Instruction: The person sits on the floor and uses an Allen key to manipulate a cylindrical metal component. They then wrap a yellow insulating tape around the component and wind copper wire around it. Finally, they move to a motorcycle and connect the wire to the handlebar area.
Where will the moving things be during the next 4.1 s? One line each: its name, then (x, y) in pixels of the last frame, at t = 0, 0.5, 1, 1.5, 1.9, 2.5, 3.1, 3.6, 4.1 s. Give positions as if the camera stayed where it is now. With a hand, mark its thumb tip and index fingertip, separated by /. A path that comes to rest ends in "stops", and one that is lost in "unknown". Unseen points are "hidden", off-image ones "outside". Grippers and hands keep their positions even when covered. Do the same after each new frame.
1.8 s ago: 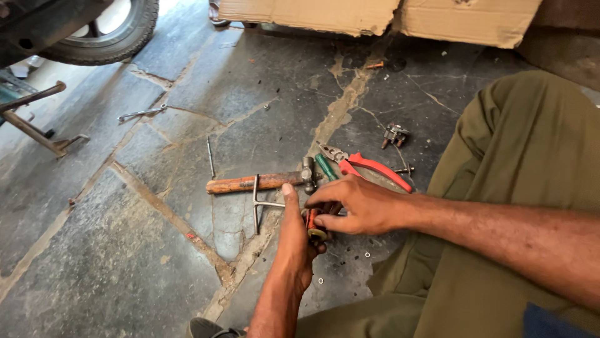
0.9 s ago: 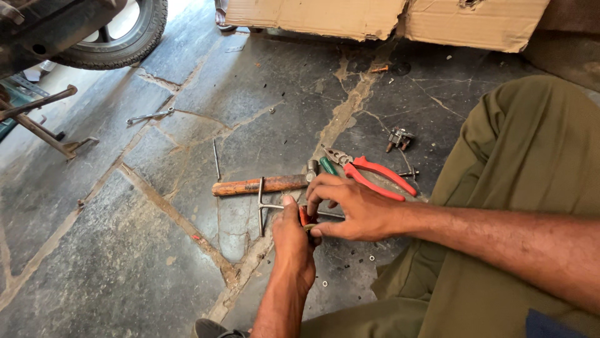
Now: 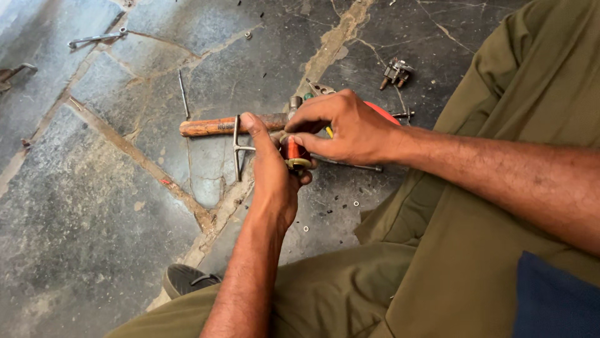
copper wire coil on yellow bobbin: (296, 152) (295, 160) (296, 158) (292, 160) (294, 158) (291, 156) (299, 161) (309, 173) (297, 146)
left hand: (245, 119)/(304, 137) (237, 123)/(301, 147) (229, 123)/(308, 145) (224, 129)/(299, 146) (227, 130)/(300, 142) (227, 126)/(300, 138) (244, 126)/(309, 145) (268, 120)/(317, 161) (315, 141)/(315, 149)
right hand: (300, 140)/(290, 126) (305, 146)/(290, 129) (307, 138)/(293, 130) (305, 145)/(296, 138) (306, 141)/(294, 128) (308, 138)/(294, 126) (309, 144)/(299, 134) (321, 156)/(307, 150) (322, 148)/(312, 142)

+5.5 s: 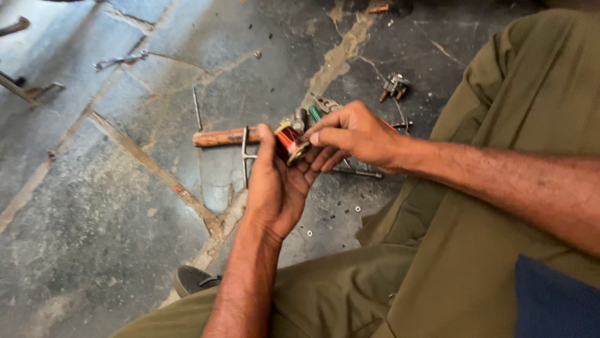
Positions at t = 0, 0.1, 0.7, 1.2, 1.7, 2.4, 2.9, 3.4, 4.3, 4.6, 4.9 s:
copper wire coil on yellow bobbin: (292, 143) (289, 142) (289, 147) (292, 149) (258, 159) (271, 161) (279, 159) (282, 163) (260, 147) (270, 148) (278, 153)
left hand: (260, 127)/(306, 129) (252, 129)/(304, 128) (256, 127)/(299, 138) (270, 127)/(298, 135) (237, 145)/(254, 142) (253, 137)/(265, 133) (263, 127)/(292, 132) (267, 129)/(294, 139) (232, 124)/(258, 130) (227, 125)/(273, 133) (239, 127)/(282, 133)
right hand: (317, 137)/(306, 141) (313, 135)/(303, 141) (302, 142)/(304, 145) (309, 119)/(306, 133) (346, 74)/(346, 88) (298, 185)/(291, 150) (299, 174)/(296, 154) (300, 175)/(299, 157) (326, 90)/(330, 86) (316, 137)/(301, 114) (306, 131)/(293, 115)

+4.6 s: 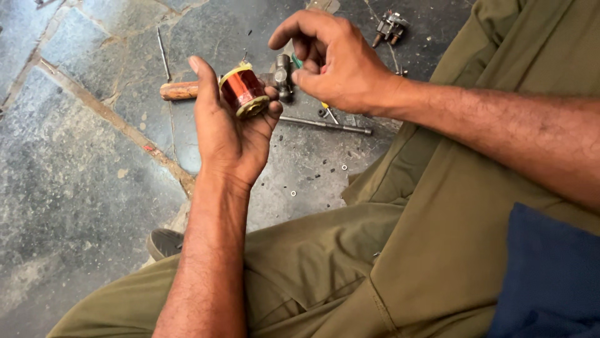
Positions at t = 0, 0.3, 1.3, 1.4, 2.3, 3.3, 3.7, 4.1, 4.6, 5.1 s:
copper wire coil on yellow bobbin: (244, 91) (253, 97) (255, 102) (256, 102) (275, 106) (271, 87) (275, 106) (280, 109) (205, 96) (237, 103)
left hand: (188, 61)/(246, 73) (203, 64)/(257, 72) (226, 74)/(272, 70) (226, 73)/(273, 68) (231, 67)/(280, 66) (250, 79)/(264, 73) (256, 77)/(276, 85) (264, 83)/(278, 91) (183, 76)/(202, 80) (230, 74)/(232, 76)
right hand: (296, 77)/(277, 48) (282, 67)/(266, 47) (289, 46)/(286, 48) (290, 55)/(286, 47) (269, 89)/(271, 78) (292, 66)/(269, 58) (287, 101)/(284, 85) (290, 124)/(296, 96) (288, 119)/(309, 102) (267, 117)/(259, 92)

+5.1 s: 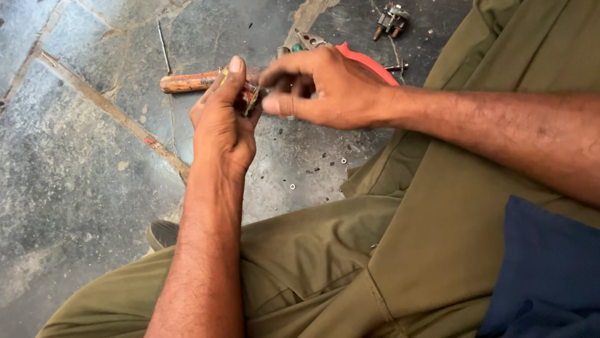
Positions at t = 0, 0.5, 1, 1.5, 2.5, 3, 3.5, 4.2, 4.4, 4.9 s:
copper wire coil on yellow bobbin: (243, 94) (219, 96) (214, 91) (263, 159) (267, 170) stops
left hand: (235, 67)/(237, 70) (176, 79)/(220, 81) (185, 64)/(211, 90) (296, 141)/(286, 138) (252, 49)/(263, 38) (294, 79)/(301, 70) (301, 81)/(303, 85) (307, 93)/(320, 85) (310, 107)/(319, 98) (297, 94)/(298, 94)
right hand: (271, 109)/(264, 84) (271, 114)/(272, 139) outside unknown

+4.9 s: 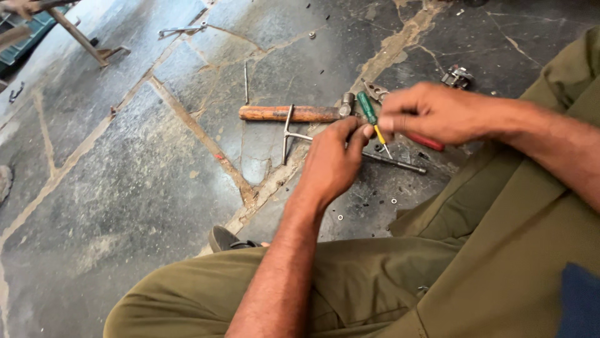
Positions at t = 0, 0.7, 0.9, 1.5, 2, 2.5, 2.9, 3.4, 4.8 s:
copper wire coil on yellow bobbin: (335, 193) (335, 193) (335, 193) (335, 193) (350, 173) (365, 152) (369, 153) (332, 135) (372, 129)
left hand: (369, 132)/(367, 132) (379, 143)/(373, 130) (379, 150)/(376, 134) (392, 156)/(388, 156) (391, 166)/(379, 159) (387, 165)/(364, 160) (389, 167)/(383, 154) (360, 147)/(335, 126) (378, 139)/(369, 124)
right hand: (379, 125)/(383, 132) (377, 116)/(393, 125) (380, 130)/(398, 146) (382, 87)/(385, 99) (386, 85)/(363, 101) (370, 120)/(397, 137) (409, 62)/(382, 76) (402, 116)/(411, 121) (388, 86)/(397, 57)

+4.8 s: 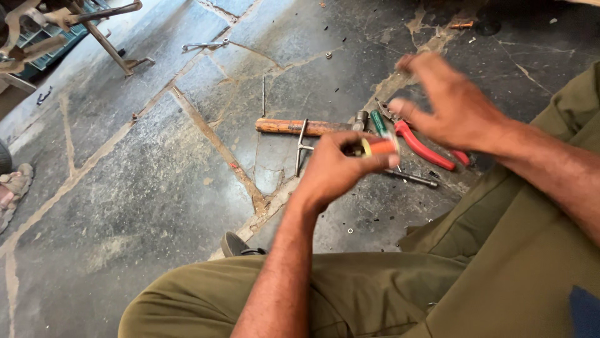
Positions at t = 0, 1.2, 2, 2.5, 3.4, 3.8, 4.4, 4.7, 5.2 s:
copper wire coil on yellow bobbin: (379, 147) (346, 140) (371, 132) (379, 149) (366, 160) (377, 159) (410, 189) (389, 193) (382, 209)
left hand: (385, 157)/(376, 143) (362, 145)/(345, 130) (377, 141)/(360, 136) (386, 161)/(361, 151) (375, 180)/(351, 166) (386, 176)/(367, 167) (410, 210)/(394, 188) (390, 212)/(371, 189) (414, 167)/(402, 129)
right hand: (394, 107)/(403, 81) (404, 102)/(409, 127) (429, 62)/(416, 104) (403, 103)/(415, 108) (388, 155)/(410, 144) (398, 106)/(407, 125) (423, 90)/(415, 99) (393, 153)/(398, 129) (389, 120)/(399, 159)

